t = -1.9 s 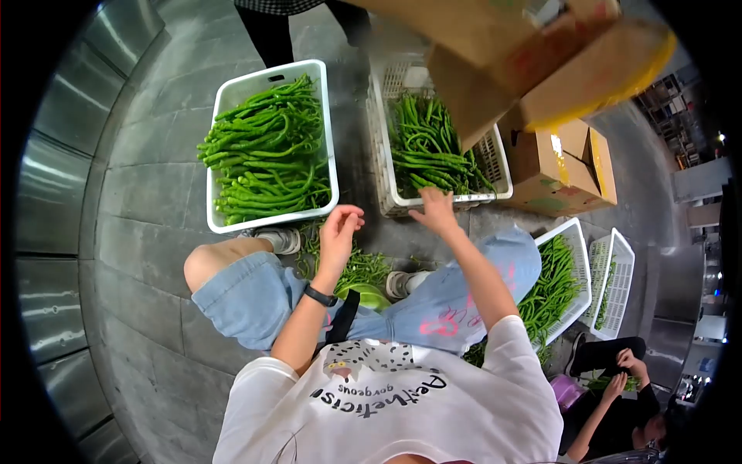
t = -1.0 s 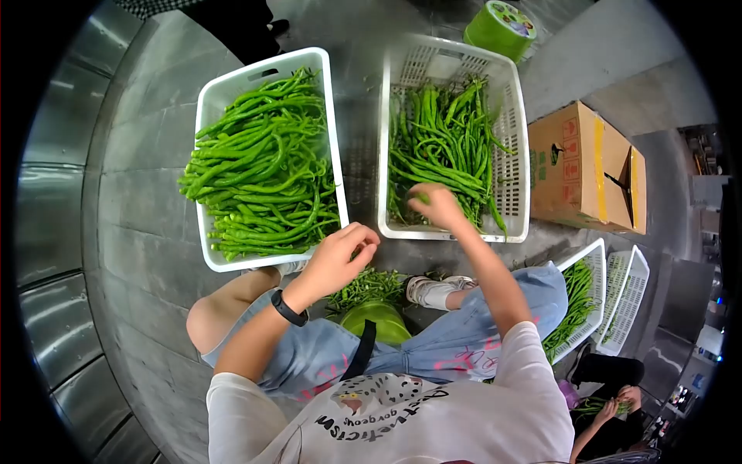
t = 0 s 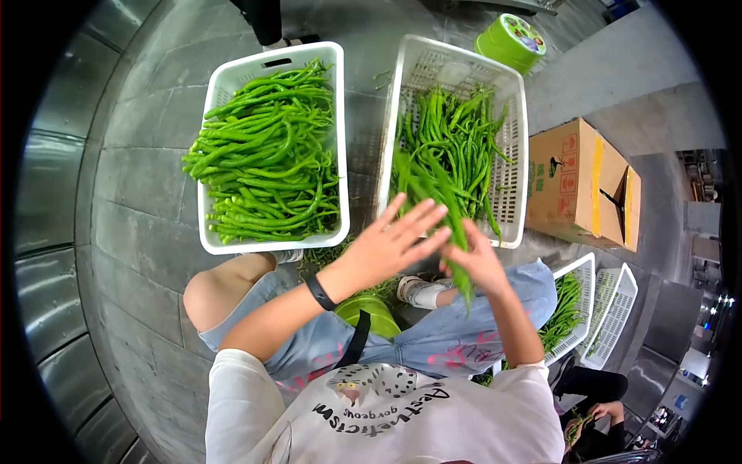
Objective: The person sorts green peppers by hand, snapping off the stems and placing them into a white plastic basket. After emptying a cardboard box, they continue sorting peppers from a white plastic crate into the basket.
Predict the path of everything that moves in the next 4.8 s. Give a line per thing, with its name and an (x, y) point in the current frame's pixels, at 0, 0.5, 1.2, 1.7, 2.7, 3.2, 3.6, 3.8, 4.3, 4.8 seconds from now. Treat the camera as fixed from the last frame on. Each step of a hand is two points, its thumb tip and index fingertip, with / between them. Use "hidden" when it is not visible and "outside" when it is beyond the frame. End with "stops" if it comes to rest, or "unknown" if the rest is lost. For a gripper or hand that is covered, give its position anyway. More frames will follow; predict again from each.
bunch of long green peppers: (441, 215) (393, 241) (370, 266) (342, 259) (373, 266) (368, 267) (358, 265) (376, 269) (381, 279) (360, 263)
left hand: (412, 249)/(446, 228) (406, 274)/(411, 241) (386, 284)/(393, 267) (359, 257)/(365, 243) (380, 288)/(387, 258) (375, 291)/(387, 265) (366, 276)/(383, 263) (380, 285)/(387, 274) (381, 298)/(385, 294) (356, 258)/(382, 259)
right hand: (443, 247)/(444, 228) (450, 272)/(450, 236) (426, 257)/(415, 273) (390, 260)/(384, 254) (397, 265)/(412, 267) (414, 274)/(407, 278) (376, 301)/(375, 285) (400, 264)/(388, 261) (403, 258)/(391, 270) (403, 269)/(405, 273)

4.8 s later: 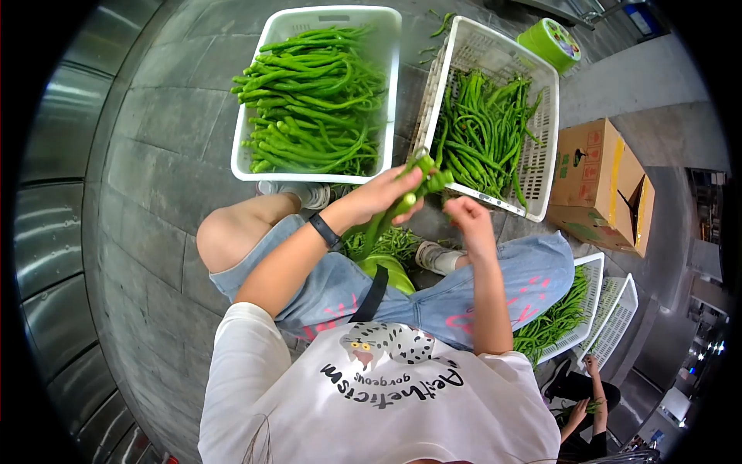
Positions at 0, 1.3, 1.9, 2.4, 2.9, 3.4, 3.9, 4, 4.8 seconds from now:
bunch of long green peppers: (408, 189) (422, 188) (310, 31) (333, 45) hidden hidden hidden hidden hidden
long straight green pepper: hidden hidden hidden hidden hidden (460, 145) (461, 187) (457, 171) (441, 205)
long curved green pepper: hidden hidden hidden hidden hidden (450, 130) (446, 189) (439, 181) (425, 206)
left hand: (419, 166)/(435, 181) (431, 229)/(434, 182) (258, 9)/(259, 15) (297, 38)/(264, 15) (390, 84)/(407, 59) (404, 151)/(417, 129) (435, 196)/(451, 165) (440, 190)/(452, 161) (447, 206)/(449, 208)
right hand: (450, 200)/(451, 206) (462, 182)/(454, 193) (433, 246)/(440, 228) (448, 221)/(450, 213) (428, 159)/(451, 155) (451, 133)/(450, 137) (465, 173)/(442, 183) (483, 166)/(467, 159) (475, 192)/(469, 199)

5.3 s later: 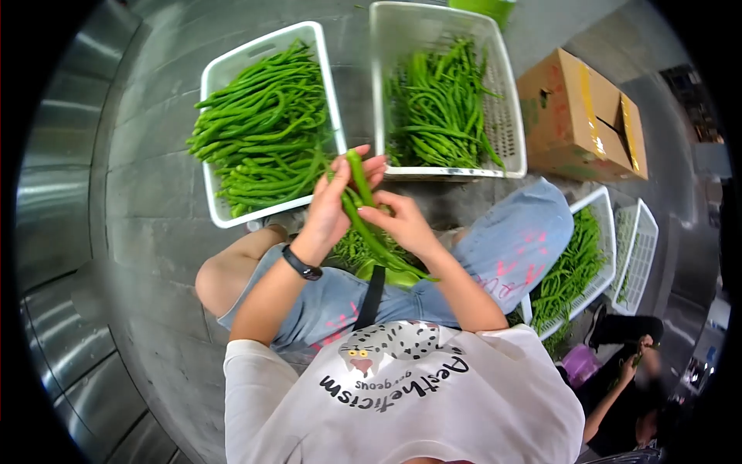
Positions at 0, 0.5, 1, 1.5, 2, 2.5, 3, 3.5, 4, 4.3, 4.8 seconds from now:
long straight green pepper: (363, 191) (365, 184) (315, 199) (364, 192) (407, 197) (417, 223) (410, 256) (304, 164) (339, 183) (326, 153) (280, 125)
long curved green pepper: (362, 230) hidden hidden hidden (371, 200) (371, 209) (366, 229) (310, 222) (340, 220) (308, 213) (259, 203)
left hand: (343, 157)/(366, 149) (361, 185)/(373, 171) (304, 223)/(298, 214) (355, 205)/(356, 192) (388, 201)/(382, 192) (391, 214)/(390, 207) (381, 241)/(382, 232) (298, 166)/(309, 155) (341, 179)/(345, 166) (294, 144)/(293, 133) (223, 184)/(228, 178)
right hand: (362, 213)/(366, 212) (368, 179)/(367, 169) (307, 158)/(301, 163) (386, 168)/(374, 176) (431, 177)/(434, 157) (405, 206)/(407, 211) (396, 242)/(397, 239) (378, 228)/(372, 223) (345, 176)/(345, 166) (329, 167)/(340, 145) (282, 139)/(285, 126)

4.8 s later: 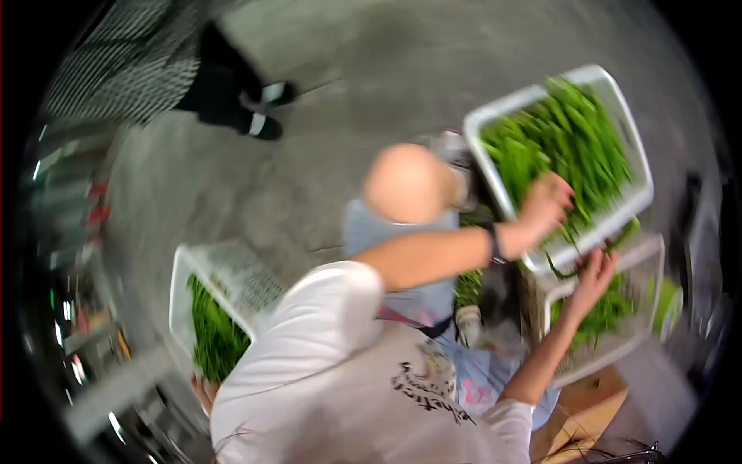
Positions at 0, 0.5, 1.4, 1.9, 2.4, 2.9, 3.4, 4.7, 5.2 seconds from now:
long straight green pepper: (609, 246) (580, 274) hidden hidden hidden hidden hidden hidden hidden
long curved green pepper: (548, 238) (547, 233) (551, 236) (551, 291) (583, 213) hidden hidden hidden hidden
handful of long green peppers: hidden hidden hidden hidden (581, 336) (569, 308) (588, 330) (580, 371) (566, 367)
left hand: (563, 186)/(568, 192) (590, 198)/(590, 198) (592, 218)/(592, 227) (578, 312)/(581, 305) (581, 163)/(588, 164) (537, 162)/(541, 132) (605, 248)/(625, 244) (568, 376)/(573, 369) (553, 373)/(556, 366)
right hand: (599, 252)/(604, 246) (581, 263)/(579, 263) (564, 214)/(573, 205) (594, 307)/(585, 309) (523, 342)/(532, 331) (543, 312)/(567, 306) (591, 336)/(589, 328) (585, 383)/(582, 377) (578, 381)/(586, 373)

